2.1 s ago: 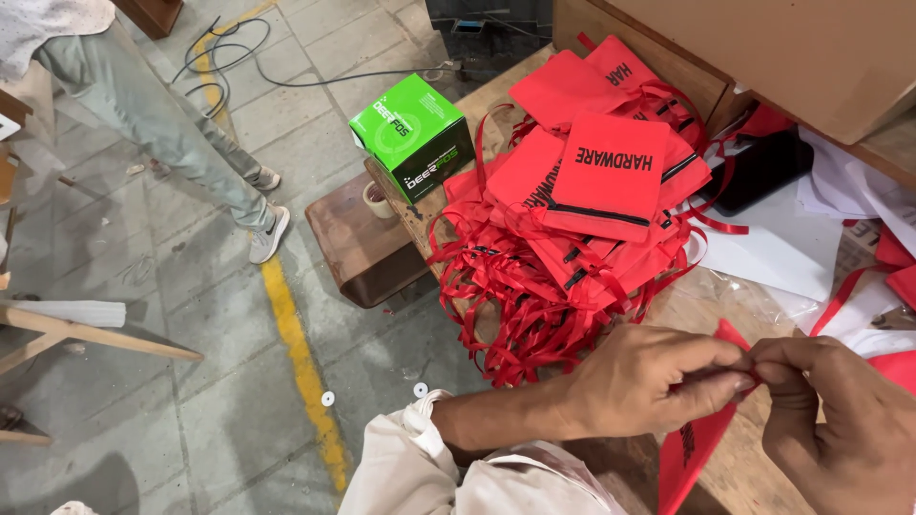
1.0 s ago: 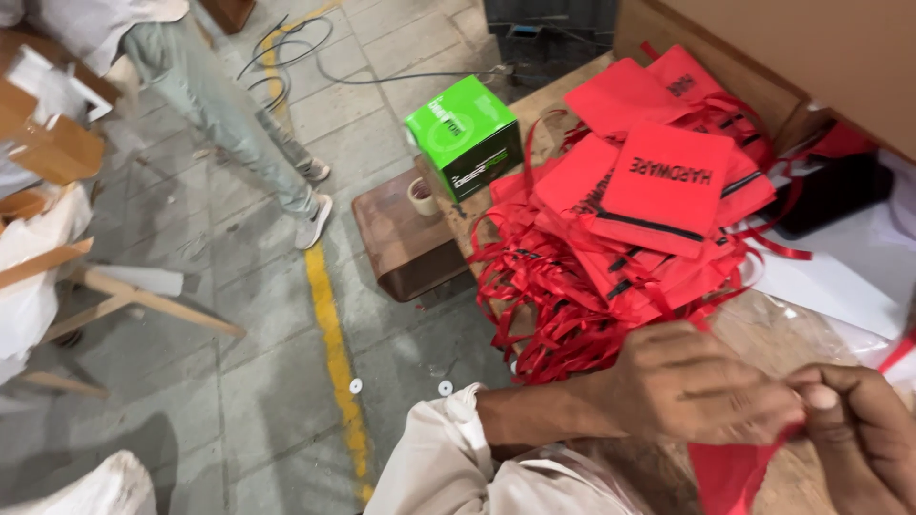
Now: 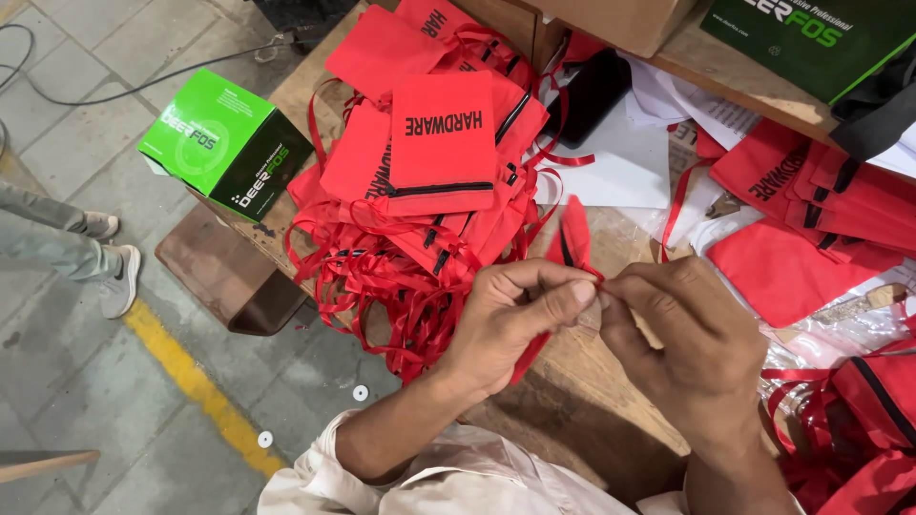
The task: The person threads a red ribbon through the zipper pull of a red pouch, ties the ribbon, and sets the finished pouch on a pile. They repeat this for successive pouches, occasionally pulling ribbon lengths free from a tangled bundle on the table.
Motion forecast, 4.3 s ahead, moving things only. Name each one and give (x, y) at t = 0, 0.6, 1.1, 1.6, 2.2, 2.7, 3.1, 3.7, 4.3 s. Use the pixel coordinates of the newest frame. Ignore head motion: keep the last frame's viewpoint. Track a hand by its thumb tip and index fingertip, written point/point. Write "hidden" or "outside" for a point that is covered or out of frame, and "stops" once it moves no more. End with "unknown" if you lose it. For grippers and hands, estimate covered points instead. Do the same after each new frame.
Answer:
red HARDWARE zipper pouch: (568, 257) (571, 270) (636, 248) (637, 250) (549, 301) (583, 305) (588, 303) (609, 310) (589, 314)
left hand: (579, 294)/(590, 287) (569, 296)/(582, 304) (576, 283)/(592, 277) (586, 293)/(590, 270) (588, 300)/(594, 285) (587, 287)/(586, 271) (582, 281)/(579, 268) (598, 295)/(595, 285) (589, 286)/(597, 278)
right hand: (610, 296)/(619, 279) (651, 268)/(647, 262) (604, 319)/(601, 299) (618, 293)/(616, 275) (611, 290)/(627, 230) (604, 296)/(600, 268) (603, 298)/(605, 267) (634, 296)/(629, 277) (620, 293)/(633, 273)

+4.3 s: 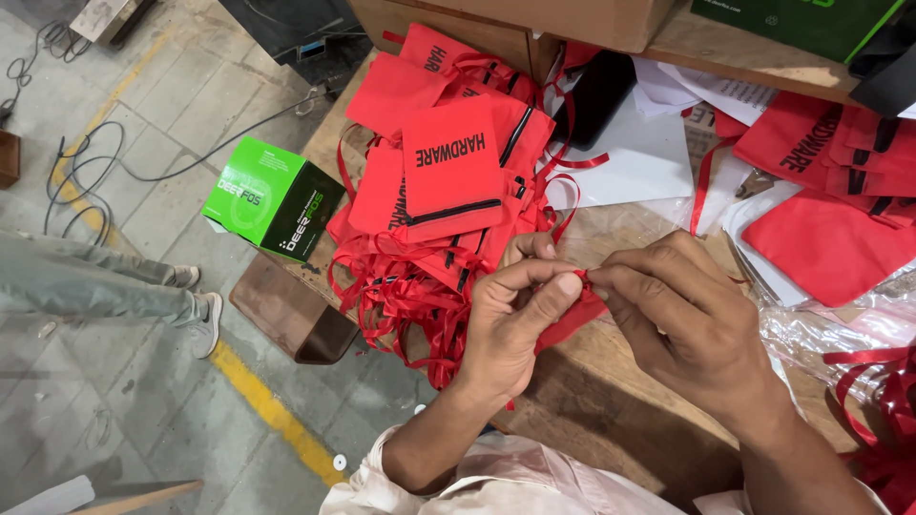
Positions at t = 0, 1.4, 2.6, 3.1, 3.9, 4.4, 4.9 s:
red HARDWARE zipper pouch: (572, 315) (602, 360) (626, 353) (662, 255) (719, 101) (718, 186) (718, 186)
red satin ribbon: (582, 276) (592, 300) (619, 294) (630, 306) (647, 327) (647, 316) (661, 318)
blade with taped handle: hidden hidden hidden hidden hidden (824, 328) (827, 371)
left hand: (570, 286)/(579, 277) (562, 284)/(571, 279) (593, 300)/(599, 285) (618, 340)/(621, 325) (542, 467)/(553, 454) (614, 445)/(620, 433) (600, 440)/(657, 446)
right hand: (599, 289)/(602, 269) (623, 313)/(616, 307) unknown

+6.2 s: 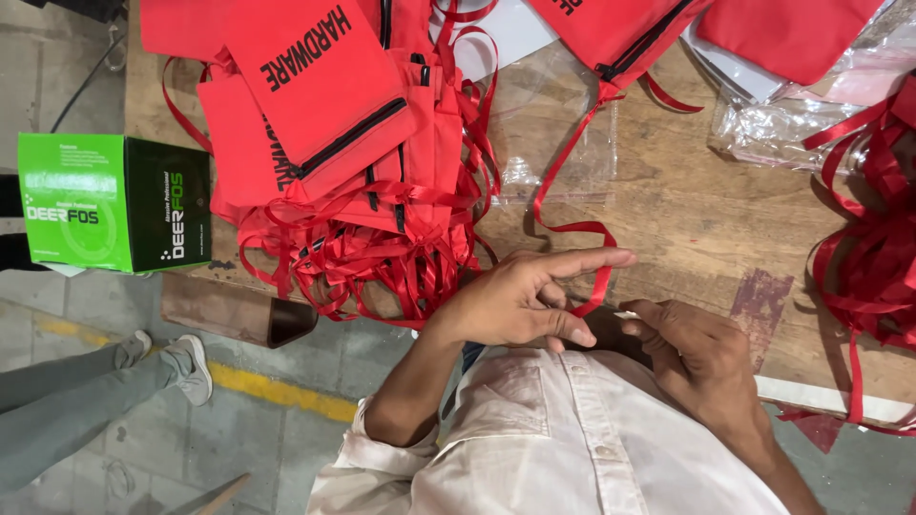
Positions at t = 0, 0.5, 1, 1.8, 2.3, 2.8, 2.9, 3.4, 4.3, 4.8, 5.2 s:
red HARDWARE zipper pouch: (608, 21) (608, 21) (608, 21) (608, 21) outside outside outside outside stops
red satin ribbon: (541, 215) (505, 213) (515, 207) (489, 183) (528, 114) outside (553, 23) hidden hidden hidden hidden
blade with taped handle: (627, 315) (618, 320) (642, 258) (723, 198) (735, 199) stops
red HARDWARE zipper pouch: outside outside outside outside outside outside outside outside outside (678, 71) (668, 45)
red satin ribbon length: hidden hidden hidden (342, 335) (503, 320) (522, 298) (528, 296) (536, 294) (553, 286) (538, 301) (538, 293)
left hand: (583, 332)/(622, 254) (569, 353)/(578, 221) (578, 289)/(583, 283) (375, 327)/(351, 294) (467, 283)/(455, 263) (497, 271)/(494, 255) (502, 269)/(500, 256) (511, 271)/(510, 261) (526, 266)/(522, 254) (531, 273)/(524, 262) (522, 281)/(518, 268)
right hand: (643, 330)/(633, 301) (638, 334)/(625, 311) (667, 285)/(663, 270) (743, 203)/(775, 170) (625, 53)/(619, 16) outside outside outside outside (694, 92)/(680, 50) (516, 290)/(453, 235)

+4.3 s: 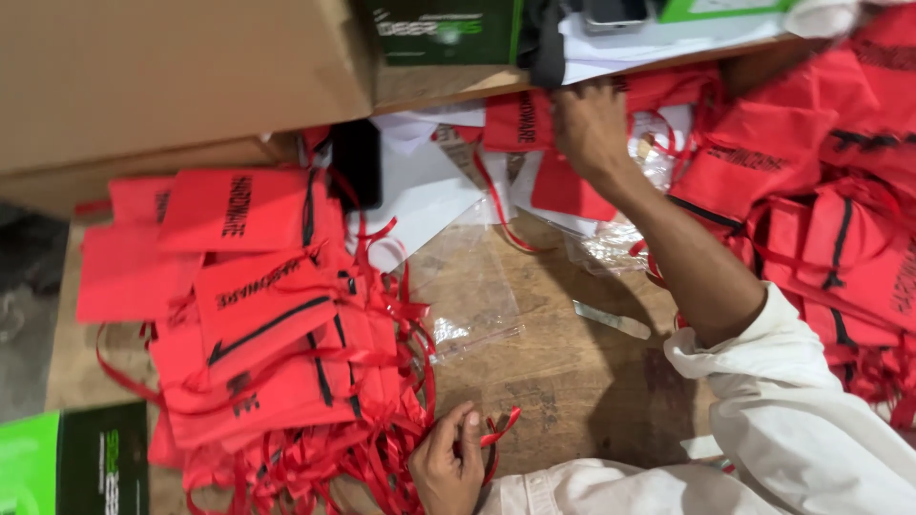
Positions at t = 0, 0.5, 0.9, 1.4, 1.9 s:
red HARDWARE zipper pouch: (521, 122) (549, 244) (536, 230) stops
red satin ribbon length: (501, 428) (492, 445) (489, 437) (505, 444) (491, 446)
right hand: (564, 110)/(565, 94) (564, 256)/(546, 231) (468, 432)/(408, 395) outside/(620, 468) outside

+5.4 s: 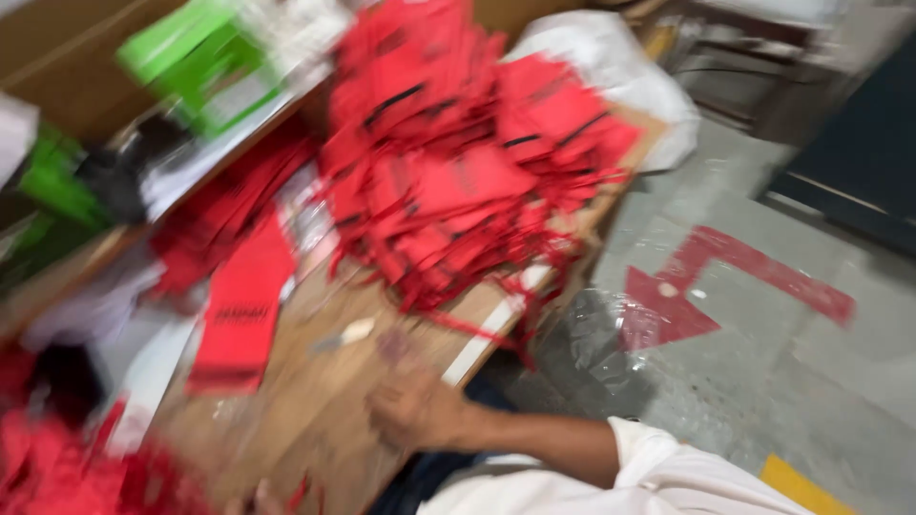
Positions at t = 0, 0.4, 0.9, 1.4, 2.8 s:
red HARDWARE zipper pouch: (236, 329) (236, 329) (245, 337) (226, 448) (272, 417)
red satin ribbon length: (299, 494) outside outside outside (323, 467)
left hand: (268, 493)/(263, 488) outside outside outside (300, 450)/(317, 434)
right hand: (382, 421)/(388, 411) (318, 416)/(311, 405) (215, 423)/(218, 402) (276, 437)/(233, 449) (313, 489)/(306, 470)

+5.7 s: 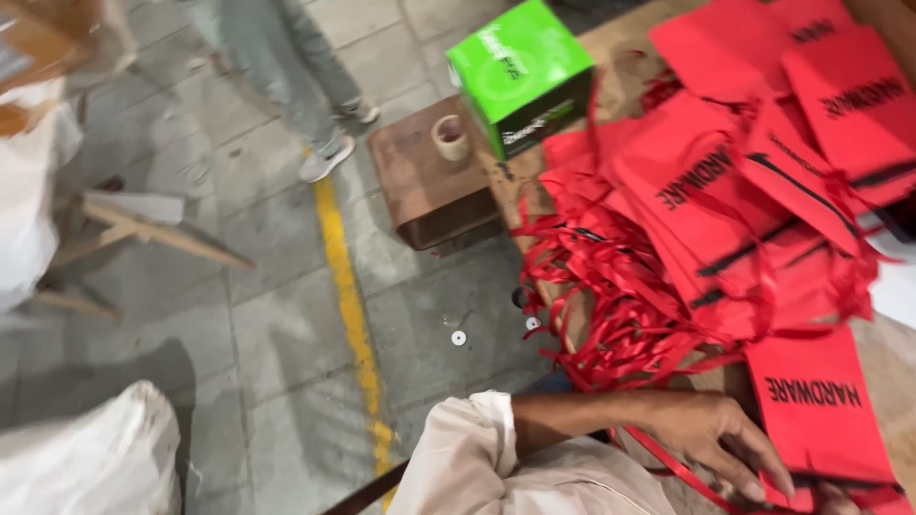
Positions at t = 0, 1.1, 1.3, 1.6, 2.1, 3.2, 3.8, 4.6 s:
red HARDWARE zipper pouch: (816, 408) (856, 431) (851, 430) (838, 419) (836, 429) (815, 430) (832, 428) (823, 419)
red satin ribbon length: (680, 469) (747, 508) (744, 504) outside outside outside outside (717, 503)
left hand: (751, 500)/(782, 498) (775, 497)/(799, 496) (774, 492)/(796, 492) (766, 483)/(783, 484) (771, 496)/(788, 495) (762, 502)/(786, 502) (780, 506)/(783, 498) (759, 500)/(781, 490)
right hand: (873, 506)/(858, 495) (821, 514)/(813, 502) outside/(811, 514) outside outside outside outside outside

